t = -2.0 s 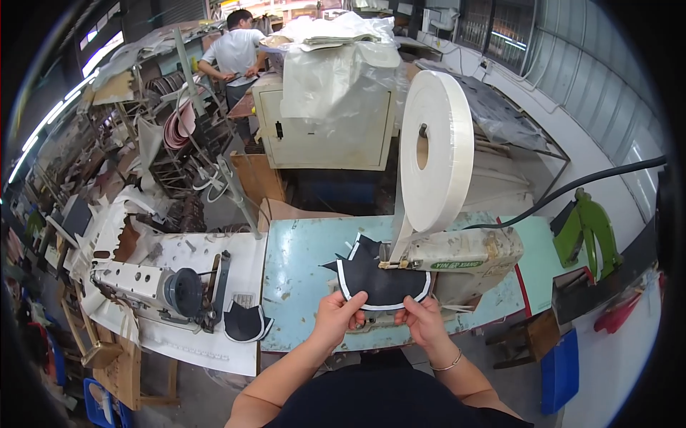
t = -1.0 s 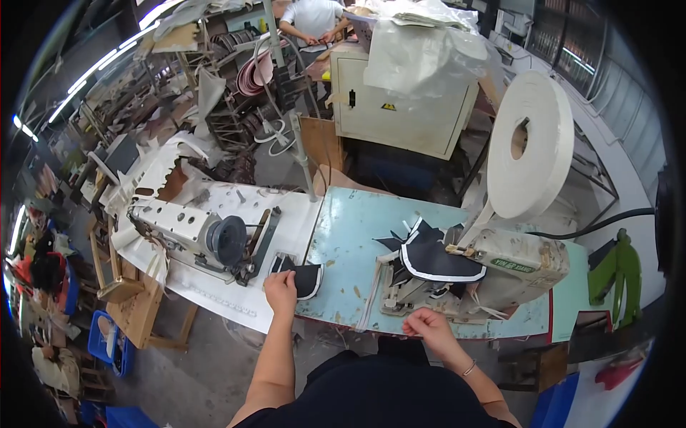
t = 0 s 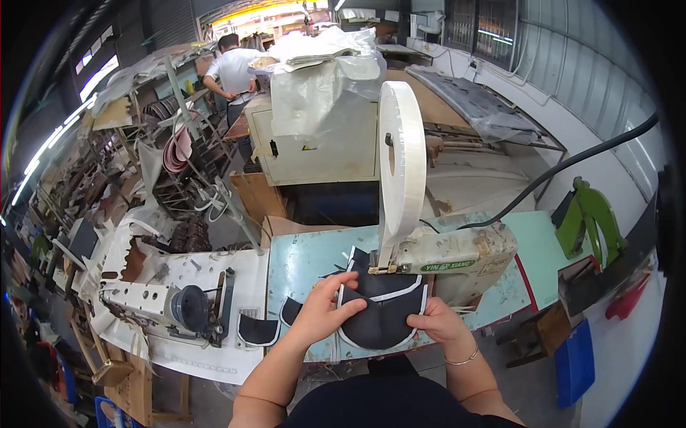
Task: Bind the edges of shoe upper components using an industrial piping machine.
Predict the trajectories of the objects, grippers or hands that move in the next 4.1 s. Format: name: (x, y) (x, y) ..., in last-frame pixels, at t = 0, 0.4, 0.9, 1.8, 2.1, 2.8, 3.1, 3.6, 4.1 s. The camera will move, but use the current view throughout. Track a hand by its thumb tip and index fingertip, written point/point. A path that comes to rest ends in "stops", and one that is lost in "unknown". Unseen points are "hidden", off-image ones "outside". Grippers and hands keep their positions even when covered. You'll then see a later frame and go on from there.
black shoe piece with white trim: (379, 319) (379, 300) (377, 296) (372, 284) (381, 284) (381, 284) (381, 284) hidden hidden
black shoe piece with white trim: (292, 312) (292, 312) (292, 312) (292, 312) (306, 314) (370, 329) (387, 322) (380, 300) (375, 292)
left hand: (361, 304)/(353, 276) (356, 280)/(353, 275) (352, 278)/(348, 273) (364, 301)/(367, 309) (307, 306)/(297, 305) (336, 328)/(314, 291) (361, 310)/(352, 277) (357, 281)/(355, 281) (351, 274)/(351, 276)
right hand: (410, 315)/(402, 315) (415, 293)/(406, 297) (415, 284)/(399, 285) (407, 292)/(402, 298) (406, 314)/(399, 322) (378, 341)/(371, 336) (410, 325)/(402, 325) (415, 292)/(402, 295) (413, 279)/(405, 286)

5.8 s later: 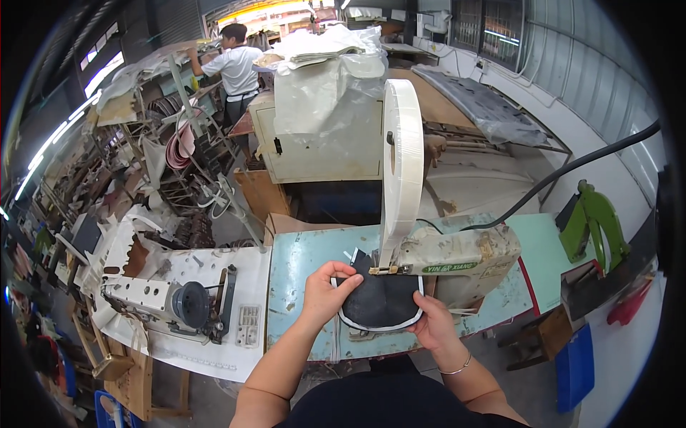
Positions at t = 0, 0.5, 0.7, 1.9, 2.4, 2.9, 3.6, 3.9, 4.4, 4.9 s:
black shoe piece with white trim: (381, 303) (378, 294) (379, 293) (379, 289) (371, 269) (332, 255) (283, 348) (294, 359) (305, 375) (292, 369)
chain of taped black shoe pieces: (360, 260) (360, 260) (360, 260) (360, 260) (362, 253) (363, 244) (332, 310) (336, 317) (338, 320) (342, 314)
left hand: (359, 278)/(352, 272) (357, 275)/(350, 267) (342, 276)/(331, 262) (357, 306)/(361, 308) (355, 286)/(358, 291) (298, 256)/(301, 255) (259, 359)/(269, 352) (297, 373)/(285, 362) (306, 381)/(296, 379) (298, 377)/(291, 368)
right hand: (419, 292)/(408, 297) (418, 287)/(410, 297) (426, 283)/(431, 287) (418, 290)/(407, 298) (414, 275)/(411, 286) (408, 298)/(404, 307) (312, 350)/(308, 346) (321, 357)/(312, 368) (321, 364)/(323, 355) (306, 365)/(304, 358)

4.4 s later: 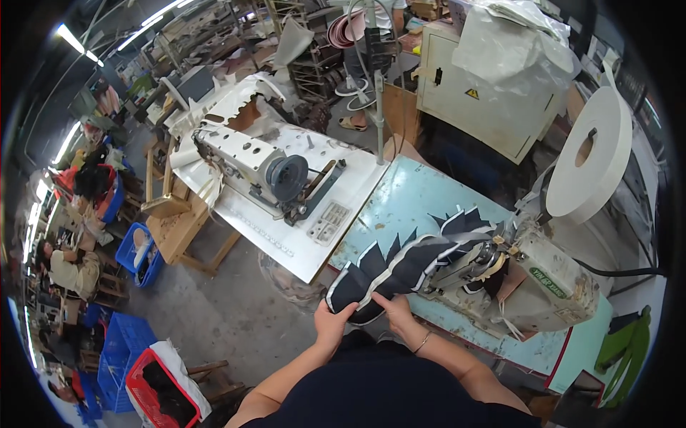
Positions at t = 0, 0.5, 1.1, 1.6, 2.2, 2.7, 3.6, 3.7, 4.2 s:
black shoe piece with white trim: hidden hidden hidden hidden (356, 284) (313, 250) (308, 247) stops
black shoe piece with white trim: hidden hidden (371, 260) (357, 259) hidden hidden hidden hidden hidden
black shoe piece with white trim: (354, 296) (346, 285) (314, 257) (308, 245) (308, 245) hidden hidden hidden hidden
chain of taped black shoe pieces: (416, 264) (423, 259) (426, 250) (420, 245) (420, 256) (419, 245) (418, 242) (417, 245) (425, 247)
left hand: (353, 303)/(344, 296) (349, 295)/(346, 283) (313, 257)/(309, 251) (328, 257)/(317, 241) (351, 291)/(354, 283) (309, 251)/(309, 243) (359, 292)/(362, 285) (357, 289)/(359, 287) (357, 313)/(361, 306)
right hand: (374, 295)/(380, 288) (361, 288)/(363, 280) (366, 271)/(372, 264) (355, 265)/(364, 258) (368, 286)/(371, 280) (374, 268)/(378, 260) (377, 280)/(381, 273) (374, 282)/(380, 274) (371, 279)/(381, 274)

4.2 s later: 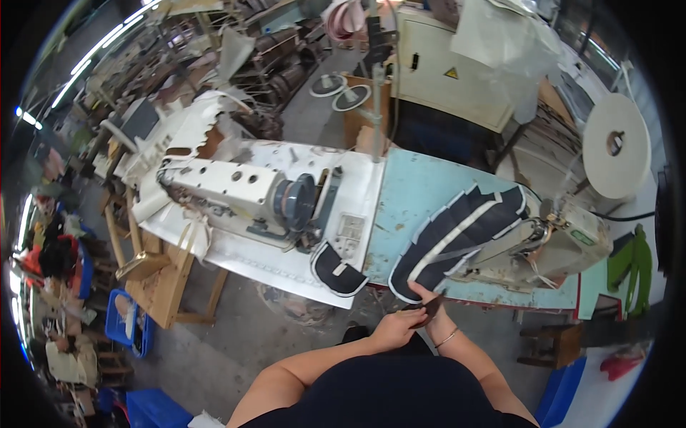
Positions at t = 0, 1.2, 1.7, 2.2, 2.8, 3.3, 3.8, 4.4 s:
black shoe piece with white trim: hidden (388, 287) (397, 293) (335, 270) (335, 270) hidden hidden hidden
chain of taped black shoe pieces: (456, 235) (448, 235) (446, 233) (433, 241) (440, 254) (454, 244) (446, 250) (459, 246)
black shoe piece with white trim: hidden hidden hidden (383, 284) (385, 295) (338, 271) stops
black shoe piece with white trim: hidden hidden hidden hidden hidden hidden (392, 289) (407, 306)
left hand: (420, 320)/(419, 312) (395, 297)/(388, 289) (402, 311)/(396, 298) (381, 284)/(380, 273) (388, 300)/(381, 287) (345, 273)/(327, 261) (391, 294)/(394, 289) (402, 321)/(397, 310)
right hand: (412, 282)/(416, 273) (407, 281)/(416, 272) (403, 272)/(409, 266) (396, 286)/(400, 279) (393, 283)/(405, 279) (416, 264)/(408, 266) (414, 278)/(395, 282) (409, 272)/(401, 280)

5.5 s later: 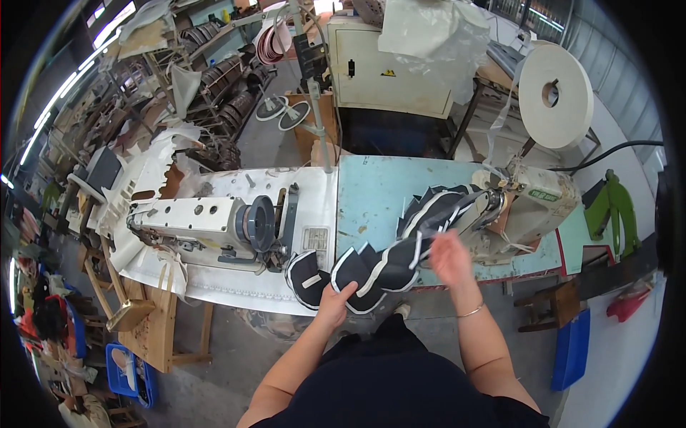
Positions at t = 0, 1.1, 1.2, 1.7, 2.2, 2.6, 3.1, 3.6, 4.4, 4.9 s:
chain of taped black shoe pieces: (405, 248) (419, 234) (416, 235) (419, 229) (421, 230) (417, 232) (412, 235) (396, 242) (385, 233) (395, 222)
black shoe piece with white trim: (355, 285) (312, 279) (311, 281) (311, 281) (311, 281) hidden hidden hidden hidden hidden
black shoe piece with white trim: hidden (372, 272) (364, 274) (368, 285) (364, 279) (305, 278) stops
black shoe piece with white trim: hidden hidden hidden hidden hidden (369, 264) (359, 261) (350, 275) (354, 296) (390, 332)
left hand: (356, 285)/(356, 274) (323, 278)/(308, 269) (362, 288)/(357, 277) (370, 290)/(369, 284) (383, 301)/(376, 296) (306, 276)/(293, 272) (361, 266)/(357, 264) (354, 278)/(350, 270) (365, 308)/(357, 294) (385, 321)/(387, 313)
right hand: (443, 237)/(427, 252) (381, 267)/(388, 262) (377, 275)/(386, 265) (380, 276)/(382, 273) (376, 277)/(382, 273) (378, 265)/(380, 267) (375, 285)/(385, 280) (419, 243)/(421, 245) (366, 288)/(377, 267) (373, 276)/(376, 271)

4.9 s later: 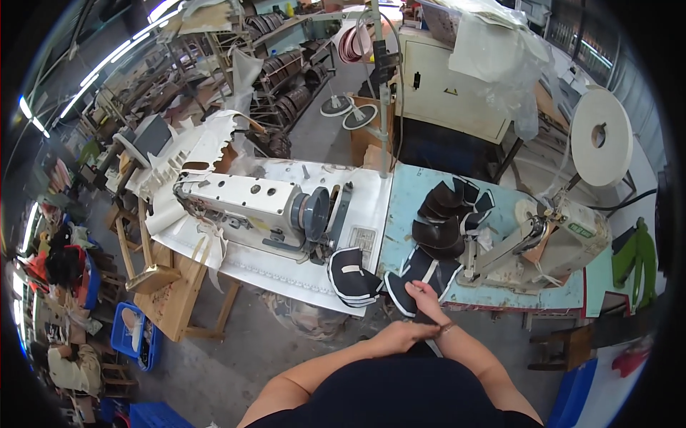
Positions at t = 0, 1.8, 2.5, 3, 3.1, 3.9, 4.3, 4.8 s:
chain of taped black shoe pieces: (439, 238) (438, 235) (424, 240) (430, 241) (431, 240) (437, 240) (432, 249) (431, 241)
black shoe piece with white trim: (420, 340) (352, 275) hidden hidden hidden hidden hidden hidden
black shoe piece with white trim: (411, 289) (405, 284) (350, 272) (350, 272) (350, 272) hidden hidden hidden
black shoe piece with white trim: hidden hidden (387, 286) (397, 288) (397, 288) (351, 266) stops
black shoe piece with white trim: hidden hidden hidden hidden hidden (412, 274) (405, 288) (406, 297)
left hand: (417, 330)/(420, 322) (403, 304)/(394, 287) (385, 291)/(383, 284) (394, 296)/(390, 288) (397, 295)/(394, 287) (348, 271)/(331, 262) (400, 291)/(399, 288) (413, 311)/(413, 306)
right hand: (410, 286)/(413, 282) (429, 275)/(422, 283) (413, 295)/(412, 295) (403, 286)/(410, 287) (405, 287)/(412, 286) (419, 278)/(408, 279) (408, 300)/(421, 309) (415, 288)/(414, 295)

